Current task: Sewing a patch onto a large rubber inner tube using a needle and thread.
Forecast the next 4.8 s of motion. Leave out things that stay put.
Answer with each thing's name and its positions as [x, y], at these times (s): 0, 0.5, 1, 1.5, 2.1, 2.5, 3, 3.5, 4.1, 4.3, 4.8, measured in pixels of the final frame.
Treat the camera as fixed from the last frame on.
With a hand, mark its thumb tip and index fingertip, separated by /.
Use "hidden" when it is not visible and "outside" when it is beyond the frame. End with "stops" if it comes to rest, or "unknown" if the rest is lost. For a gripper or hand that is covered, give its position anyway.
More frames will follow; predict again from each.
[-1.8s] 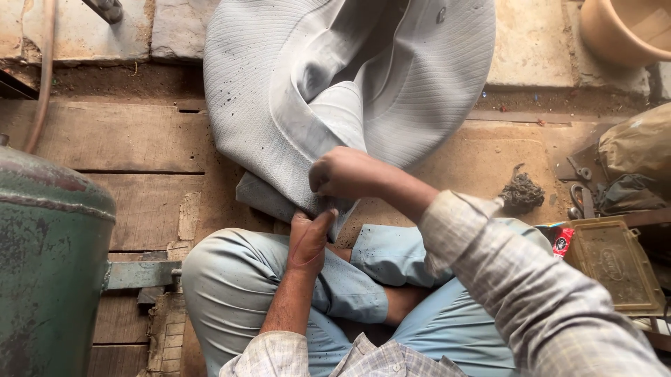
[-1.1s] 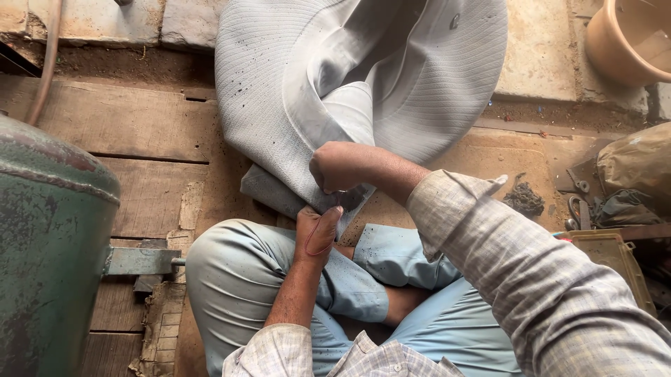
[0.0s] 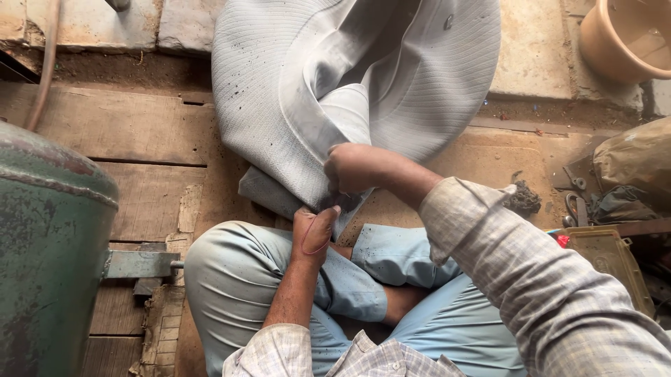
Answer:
large grey rubber inner tube: [347, 94] [351, 88] [352, 91] [350, 91] [367, 84] [374, 82] [381, 83] [390, 83] [391, 85] [383, 88] [378, 89]
sewing needle: hidden [347, 182] [345, 182] [363, 170] [436, 159] [456, 140] hidden hidden hidden hidden hidden
pink thread: [309, 232] [337, 183] [314, 217] [319, 213] [381, 177] [391, 170] [392, 169] [396, 164] [405, 167] stops
left hand: [336, 209]/[340, 206] [328, 181]/[339, 180] [323, 179]/[335, 182] [312, 179]/[327, 179] [330, 179]/[283, 163] [323, 179]/[304, 163] [326, 178]/[306, 164] [349, 187]/[345, 185] [329, 184]/[323, 169] [317, 189]/[290, 189] [318, 181]/[322, 181]
right hand: [337, 187]/[337, 185] [356, 196]/[359, 190] [352, 190]/[357, 195] [369, 174]/[368, 174] [442, 155]/[438, 157] [463, 140]/[460, 141] [466, 138]/[465, 135] [478, 128]/[475, 126] [508, 136]/[508, 135] [507, 135]/[508, 135] [504, 144]/[505, 143]

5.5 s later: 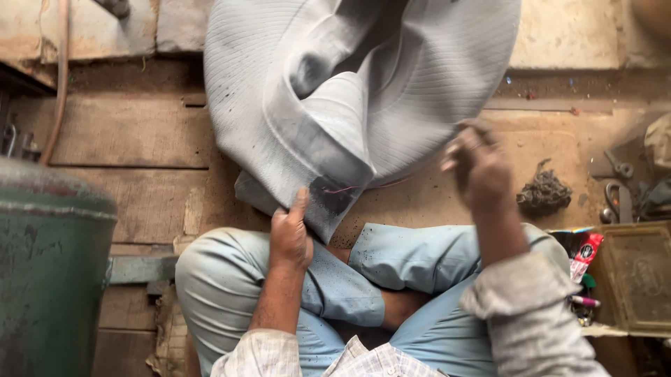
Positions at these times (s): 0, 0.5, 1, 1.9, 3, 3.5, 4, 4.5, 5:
large grey rubber inner tube: [348, 87] [332, 90] [330, 93] [329, 94] [328, 97] [324, 95] [319, 94] [322, 98] [328, 94]
sewing needle: hidden [334, 208] [331, 205] [330, 201] [324, 196] hidden hidden hidden [336, 204]
pink thread: [377, 185] [335, 195] [332, 195] [331, 195] [322, 201] [327, 197] [277, 238] [294, 233] [328, 200]
left hand: [301, 189]/[311, 185] [299, 192]/[313, 192] [301, 193]/[314, 194] [302, 194]/[315, 198] [334, 207]/[329, 198] [321, 207]/[332, 210] [291, 202]/[301, 192] [292, 205]/[304, 195] [319, 212]/[315, 206]
right hand: [470, 134]/[461, 125] [338, 207]/[336, 205] [333, 206]/[335, 205] [332, 203]/[333, 205] [330, 189]/[328, 184] [322, 163]/[323, 163] [252, 327]/[238, 314] [305, 278]/[296, 271] [339, 208]/[341, 206]

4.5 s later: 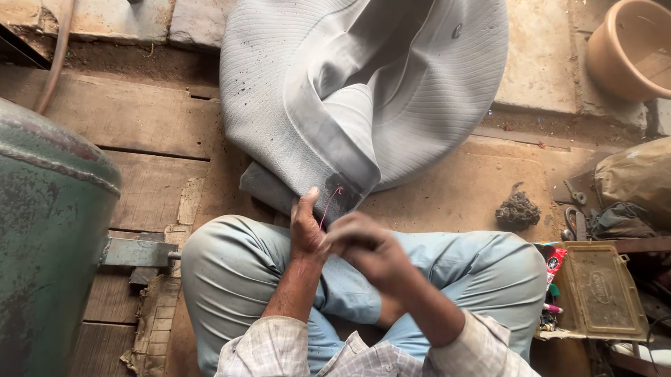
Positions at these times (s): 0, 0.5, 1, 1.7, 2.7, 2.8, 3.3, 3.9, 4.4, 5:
large grey rubber inner tube: [354, 94] [360, 92] [362, 91] [368, 88] [368, 88] [368, 88] [370, 88] [370, 86] [366, 87] [361, 90]
sewing needle: hidden [348, 196] [348, 187] [349, 188] [371, 178] hidden hidden hidden hidden [340, 200]
pink thread: [328, 209] [342, 191] [341, 194] [347, 206] [341, 193] [346, 193] [409, 183] [402, 185] [355, 182] [350, 184]
left hand: [312, 190]/[321, 183] [335, 200]/[330, 195] [336, 199]/[332, 201] [351, 229]/[344, 237] [336, 225]/[331, 229] [337, 225]/[331, 226] [328, 196]/[309, 193] [324, 188]/[327, 191] [323, 186]/[327, 180] [320, 186]/[330, 184]
right hand: [334, 253]/[327, 244] [351, 200]/[351, 199] [354, 191]/[351, 190] [355, 194]/[352, 191] [394, 161]/[389, 157] [420, 154]/[415, 150] [547, 166]/[544, 163] [520, 167]/[519, 168] [424, 183]/[419, 178] [343, 200]/[343, 199]

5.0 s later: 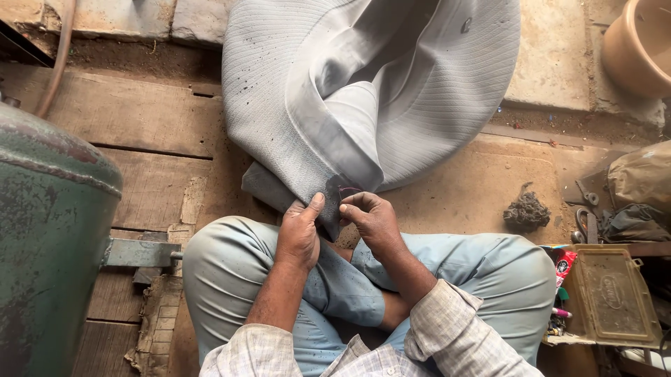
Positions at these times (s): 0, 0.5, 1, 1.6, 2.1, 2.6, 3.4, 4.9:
sewing needle: [339, 206] [338, 203] [340, 194] [344, 190] hidden hidden [358, 193] hidden
pink thread: [349, 190] [347, 189] [348, 189] [342, 192] [344, 193] [327, 205] [343, 196] [395, 193]
left hand: [318, 193]/[328, 190] [318, 192]/[328, 189] [318, 192]/[329, 189] [349, 206]/[347, 205] [347, 207]/[341, 199] [301, 192]/[334, 206] [305, 189]/[321, 183] [311, 191]/[321, 194]
right hand: [341, 207]/[341, 205] [341, 203]/[342, 202] [342, 200]/[343, 203] [352, 182]/[350, 180] [347, 167]/[347, 169] [300, 274]/[290, 260] [362, 197]/[363, 195] [513, 176]/[513, 175]

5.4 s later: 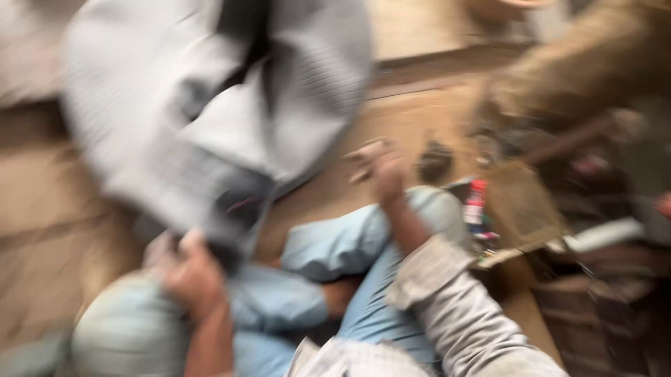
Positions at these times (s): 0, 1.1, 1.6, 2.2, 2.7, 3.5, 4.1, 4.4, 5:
large grey rubber inner tube: [218, 110] [229, 96] stops
sewing needle: hidden hidden hidden hidden [231, 125] [378, 127] [466, 128] [461, 119] [446, 108]
pink thread: [243, 204] hidden hidden [201, 226] [257, 200] [287, 194] [302, 191] [298, 190] [288, 191]
large metal scissors: hidden hidden [556, 246] [510, 217] [528, 197] [266, 223] [248, 221] stops
yellowish plastic box with hinged lid: [505, 215] [505, 215] [503, 197] [480, 207] stops
right hand: [374, 147]/[365, 151] [541, 234]/[531, 229] [530, 224]/[533, 217] [501, 221]/[502, 215] [516, 210]/[513, 218] [287, 255]/[291, 213] [258, 257]/[277, 219] [256, 257]/[277, 222] [258, 256]/[283, 229]

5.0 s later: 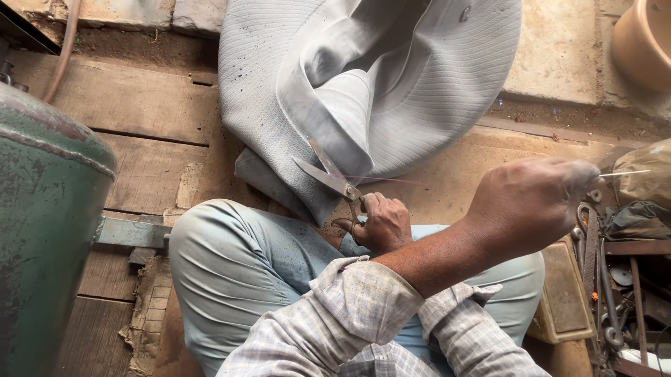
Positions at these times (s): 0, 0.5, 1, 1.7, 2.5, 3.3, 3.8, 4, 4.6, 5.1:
sewing needle: [623, 174] [502, 167] [403, 161] hidden hidden hidden hidden hidden hidden hidden
pink thread: [404, 181] [412, 180] [420, 178] [394, 182] hidden [401, 204] [301, 209] hidden hidden hidden
large metal scissors: [347, 190] [423, 158] [437, 170] stops
left hand: [584, 180]/[594, 184] [649, 213]/[645, 200] [404, 176]/[413, 186] [344, 177]/[351, 173] [353, 243]/[364, 254] [330, 224]/[341, 224] [253, 162]/[258, 150] [294, 194]/[295, 182] [353, 234]/[344, 236] [383, 243]/[370, 240]
right hand: [334, 225]/[366, 213] [404, 180]/[424, 192] [443, 169]/[431, 164] [442, 182]/[435, 173] [532, 134]/[516, 135] [498, 168]/[489, 161] [427, 295]/[407, 291] [553, 256]/[525, 258] [565, 151]/[559, 143] [495, 165]/[489, 161]

